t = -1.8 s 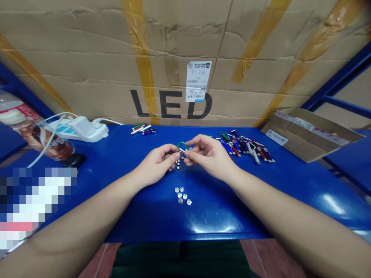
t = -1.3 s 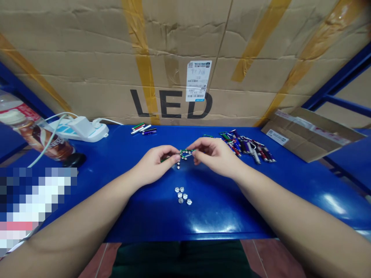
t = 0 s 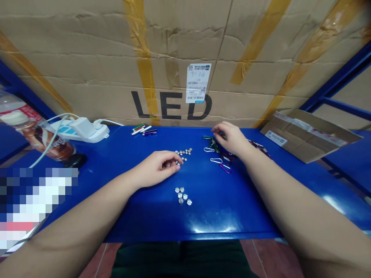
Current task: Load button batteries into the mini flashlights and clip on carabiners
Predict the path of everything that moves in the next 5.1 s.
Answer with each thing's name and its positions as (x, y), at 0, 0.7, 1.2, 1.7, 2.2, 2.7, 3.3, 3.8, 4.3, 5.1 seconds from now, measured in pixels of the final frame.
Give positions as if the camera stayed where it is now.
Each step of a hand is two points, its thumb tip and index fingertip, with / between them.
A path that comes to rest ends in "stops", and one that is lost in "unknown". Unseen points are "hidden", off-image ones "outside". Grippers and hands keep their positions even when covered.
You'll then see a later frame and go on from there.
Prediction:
green carabiner: (207, 138) (207, 138) (200, 144) (199, 162) (201, 164) (197, 171) hidden hidden hidden hidden
green mini flashlight: (139, 127) (139, 127) (139, 127) hidden hidden hidden (143, 144) (143, 135) (167, 154) (173, 162)
blue mini flashlight: (150, 131) (150, 131) (150, 131) (150, 131) (152, 131) (158, 146) (159, 148) (159, 148) hidden hidden
purple mini flashlight: (150, 134) (150, 134) (150, 134) (150, 134) (151, 135) (157, 149) (156, 155) (156, 155) hidden hidden
left hand: (180, 167)/(182, 165) (174, 159)/(176, 159) (150, 144)/(151, 137) (152, 140)/(141, 126) (153, 134)/(152, 127) (159, 147)/(156, 140) (146, 145)/(145, 141) (148, 136)/(147, 136) (178, 157)/(175, 152) (183, 168)/(177, 162)
right hand: (216, 134)/(212, 133) (216, 141)/(212, 138) (202, 146)/(200, 148) (201, 161)/(196, 163) (204, 162)/(198, 164) (198, 170)/(195, 171) (191, 180)/(188, 182) (185, 160)/(181, 157) (185, 162)/(184, 163) (181, 163)/(181, 165)

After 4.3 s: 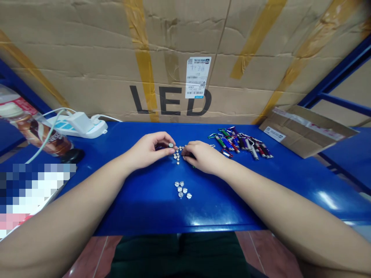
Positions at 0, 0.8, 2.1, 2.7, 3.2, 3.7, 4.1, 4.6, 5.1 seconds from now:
green mini flashlight: (167, 144) (173, 153) (174, 154) (174, 154) (174, 154) (175, 155) (174, 154) (162, 133) (159, 135)
left hand: (177, 151)/(174, 146) (182, 162)/(177, 156) (180, 159)/(175, 157) (181, 158)/(176, 157) (182, 161)/(176, 157) (182, 162)/(176, 157) (182, 159)/(178, 155) (167, 135)/(169, 133) (167, 135)/(168, 133)
right hand: (185, 157)/(183, 158) (180, 157)/(181, 158) (185, 158)/(179, 157) (191, 158)/(188, 158) (182, 159)/(182, 161) (198, 147)/(196, 148) (213, 146)/(209, 147) (180, 152)/(175, 145) (172, 165)/(165, 160)

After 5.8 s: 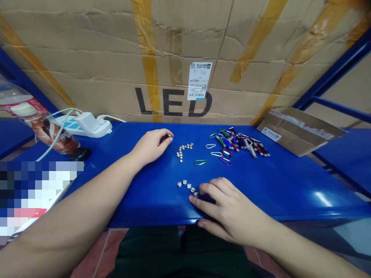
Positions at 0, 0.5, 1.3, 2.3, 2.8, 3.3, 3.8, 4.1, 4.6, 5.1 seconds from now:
green mini flashlight: (166, 137) (167, 139) (178, 151) (177, 150) (173, 147) (172, 147) (172, 148) (172, 147) (176, 152) (178, 152)
silver button battery stack: (196, 194) (203, 178) stops
left hand: (172, 138)/(173, 138) (172, 140)/(174, 140) (185, 161)/(188, 148) (184, 160)/(182, 149) (178, 153)/(180, 146) (178, 154)/(179, 146) (179, 154)/(180, 146) (178, 154)/(179, 146) (183, 159)/(180, 152) (183, 158)/(183, 154)
right hand: (198, 223)/(189, 199) (211, 201)/(203, 188) (212, 182)/(207, 182) (191, 154)/(184, 153) (187, 158)/(178, 158) (190, 165)/(185, 165) (207, 173)/(199, 175) (230, 198)/(220, 185) (237, 222)/(235, 227) (201, 153)/(199, 156)

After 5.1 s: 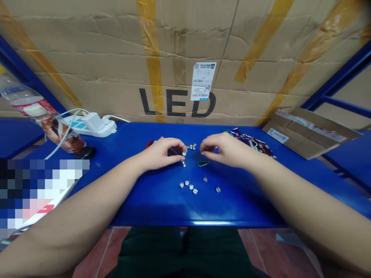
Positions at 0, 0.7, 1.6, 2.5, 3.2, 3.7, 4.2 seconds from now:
right hand: (204, 154)/(202, 157) (199, 151)/(194, 150) (198, 158)/(196, 160) (189, 155)/(190, 158) (196, 153)/(195, 155) (212, 163)/(209, 161) (211, 164)/(209, 164)

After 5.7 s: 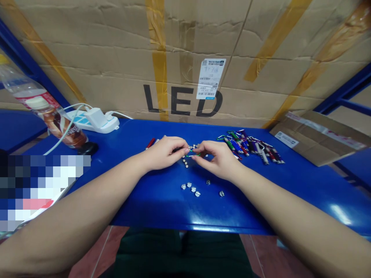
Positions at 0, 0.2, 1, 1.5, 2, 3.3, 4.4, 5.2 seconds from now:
left hand: (189, 150)/(185, 156) (189, 149)/(185, 154) (191, 151)/(186, 158) (180, 153)/(184, 155) (180, 156)/(185, 156) (191, 161)/(190, 162) (190, 161)/(186, 164) (185, 150)/(182, 154)
right hand: (193, 158)/(197, 157) (194, 155)/(198, 157) (196, 157)/(202, 159) (203, 153)/(209, 156) (202, 153)/(208, 156) (195, 161)/(199, 163) (193, 162)/(195, 163) (192, 164)/(185, 164)

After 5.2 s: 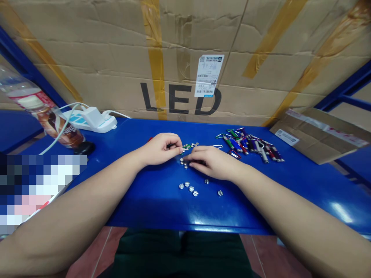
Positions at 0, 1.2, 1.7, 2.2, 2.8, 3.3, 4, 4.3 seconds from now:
green carabiner: (187, 148) (188, 147) (190, 149) (195, 151) (190, 157) stops
left hand: (183, 149)/(179, 153) (183, 149)/(179, 153) (186, 154)/(188, 151) (174, 147)/(181, 138) (178, 149)/(179, 142) (175, 149)/(180, 147) (176, 150)/(184, 147) (186, 155)/(191, 147)
right hand: (190, 163)/(183, 164) (198, 155)/(199, 156) (192, 153)/(195, 155) (198, 153)/(201, 152) (201, 155)/(202, 156) (230, 149)/(228, 151) (220, 169)/(216, 168) (205, 183)/(203, 184)

